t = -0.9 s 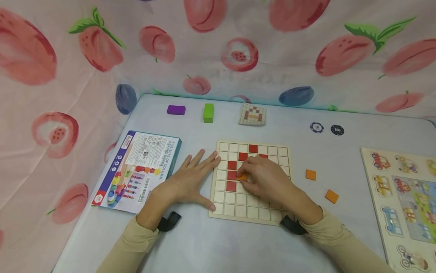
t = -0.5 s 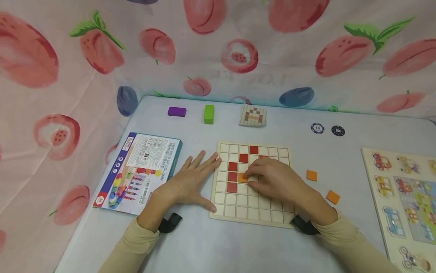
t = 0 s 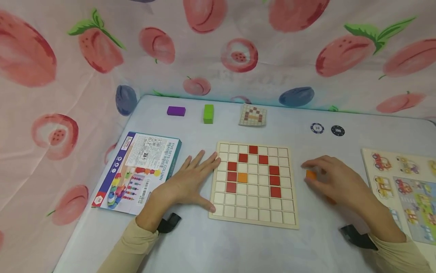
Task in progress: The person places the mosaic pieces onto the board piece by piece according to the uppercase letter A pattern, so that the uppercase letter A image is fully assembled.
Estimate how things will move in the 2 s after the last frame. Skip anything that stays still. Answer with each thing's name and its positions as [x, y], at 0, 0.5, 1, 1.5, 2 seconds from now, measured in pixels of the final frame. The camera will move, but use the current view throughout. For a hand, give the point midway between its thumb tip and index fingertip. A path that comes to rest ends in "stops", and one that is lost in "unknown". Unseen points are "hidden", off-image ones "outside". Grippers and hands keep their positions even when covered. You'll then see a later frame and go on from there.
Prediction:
orange square mosaic tile: [311, 174] [308, 174] [265, 177] [253, 178] [253, 178]
right hand: [303, 174] [306, 176] [267, 178] [255, 180] unknown

